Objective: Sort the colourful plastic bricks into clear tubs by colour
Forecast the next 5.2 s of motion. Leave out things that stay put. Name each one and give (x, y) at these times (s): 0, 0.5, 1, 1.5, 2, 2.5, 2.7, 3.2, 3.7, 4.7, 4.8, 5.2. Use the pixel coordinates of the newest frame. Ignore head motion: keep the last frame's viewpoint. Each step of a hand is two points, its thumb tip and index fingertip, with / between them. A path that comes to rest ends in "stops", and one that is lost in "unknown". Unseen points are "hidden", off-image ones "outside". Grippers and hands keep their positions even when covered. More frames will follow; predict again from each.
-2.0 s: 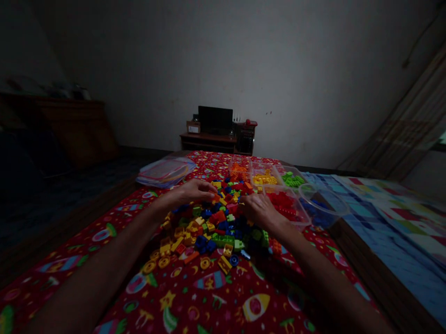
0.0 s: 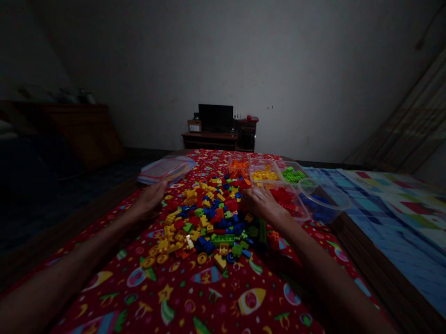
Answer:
left hand: (171, 183)/(176, 184) (205, 180)/(212, 185) (226, 200)/(228, 190) (213, 201)/(220, 193) (217, 189)/(217, 179) (251, 162)/(246, 153) (234, 178)/(233, 174) (224, 204)/(223, 201) (235, 177)/(231, 180) (175, 267)/(174, 218) (186, 266)/(184, 217) (218, 224)/(216, 192)
right hand: (248, 199)/(247, 202) (247, 198)/(246, 201) (248, 198)/(246, 199) (231, 204)/(230, 197) (229, 206)/(229, 207) (228, 207)/(227, 207) (229, 206)/(225, 206) (232, 206)/(230, 201) (233, 205)/(231, 207) stops

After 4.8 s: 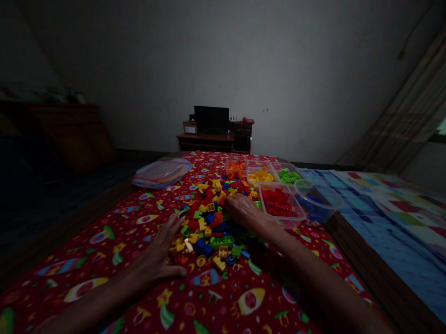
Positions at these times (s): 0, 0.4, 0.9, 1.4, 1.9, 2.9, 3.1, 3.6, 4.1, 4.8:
small yellow brick: hidden hidden hidden hidden (215, 190) (263, 170) hidden hidden hidden hidden
small yellow brick: hidden hidden hidden hidden hidden hidden hidden (222, 198) (259, 172) hidden
left hand: (185, 270)/(182, 219) (217, 226)/(215, 194) (224, 186)/(222, 179) (211, 210)/(202, 211) unknown
right hand: (230, 207)/(228, 209) (231, 207)/(229, 210) (239, 197)/(237, 202) (228, 210)/(225, 211) (224, 204)/(217, 192) (265, 180)/(260, 185) (256, 185)/(252, 191) (226, 206)/(219, 200) (258, 179)/(253, 177) (258, 207)/(256, 207)

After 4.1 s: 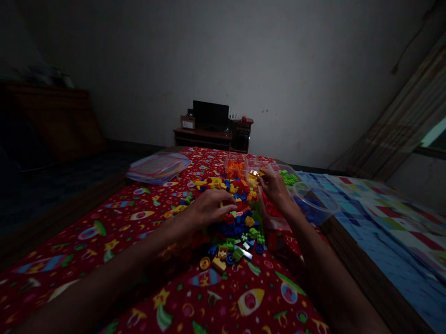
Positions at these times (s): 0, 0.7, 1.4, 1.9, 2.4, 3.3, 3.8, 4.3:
green brick: hidden hidden hidden hidden (253, 230) (253, 225) (280, 173) hidden
left hand: (237, 208)/(235, 210) (247, 245)/(248, 244) (230, 213)/(233, 208) (222, 195)/(223, 200) (211, 188)/(213, 192) (213, 191)/(217, 191) (215, 194)/(222, 187) (214, 194)/(221, 187)
right hand: (259, 180)/(254, 177) (258, 208)/(256, 208) (256, 207)/(254, 205) (256, 210)/(251, 210) (250, 215)/(247, 213) (254, 206)/(255, 205) (278, 170)/(277, 168) (258, 231)/(256, 232)

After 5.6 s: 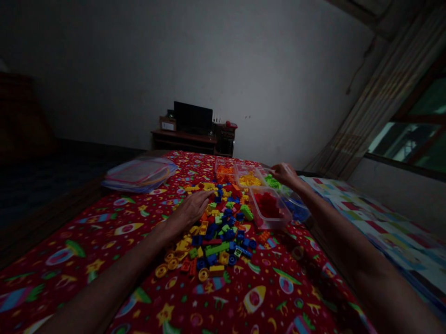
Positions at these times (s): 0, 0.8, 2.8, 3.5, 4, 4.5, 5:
left hand: (209, 200)/(215, 192) (208, 200)/(215, 192) (172, 206)/(171, 208) (200, 199)/(204, 197) (203, 203)/(204, 200) (223, 235)/(228, 227) (214, 217)/(217, 215)
right hand: (270, 172)/(271, 173) (244, 209)/(246, 212) (221, 212)/(220, 212) (229, 205)/(226, 208) (238, 200)/(235, 205) (244, 218)/(238, 214) (236, 223)/(234, 218)

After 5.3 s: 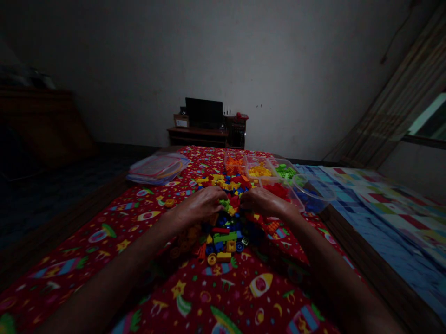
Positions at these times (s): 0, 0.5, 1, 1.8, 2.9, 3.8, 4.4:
small green brick: (255, 192) (289, 171) hidden hidden hidden hidden hidden
blue brick: hidden hidden hidden (229, 200) (281, 168) hidden hidden
left hand: (222, 206)/(226, 203) (226, 203)/(226, 203) (222, 198)/(226, 198) (226, 202)/(229, 202) (225, 218)/(225, 214) (219, 197)/(221, 193) (233, 196)/(230, 179)
right hand: (243, 207)/(243, 209) (291, 174)/(289, 175) (261, 192)/(260, 197) (252, 191)/(250, 195) (281, 173)/(278, 170) (252, 206)/(248, 207) (237, 201)/(230, 193)

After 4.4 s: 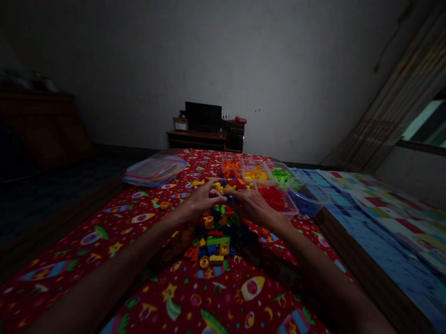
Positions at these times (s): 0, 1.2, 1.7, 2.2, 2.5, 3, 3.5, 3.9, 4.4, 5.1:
blue brick: hidden hidden (237, 192) (248, 183) (301, 172) hidden hidden hidden hidden hidden
yellow brick: hidden hidden hidden hidden hidden hidden hidden (218, 185) (218, 184) (222, 173)
left hand: (227, 199)/(225, 182) (216, 201)/(223, 198) (218, 198)/(220, 197) (220, 190)/(219, 191) (203, 185)/(205, 186) (212, 205)/(208, 200) (207, 194)/(207, 196) (214, 184)/(215, 187) (215, 182)/(216, 187) (225, 184)/(217, 193)
right hand: (231, 204)/(224, 196) (239, 211)/(237, 211) (240, 200)/(236, 194) (249, 189)/(245, 182) (299, 176)/(300, 171) (240, 186)/(238, 184) (228, 191)/(224, 188) (233, 186)/(224, 184) (221, 187)/(215, 181) (221, 175)/(220, 171)

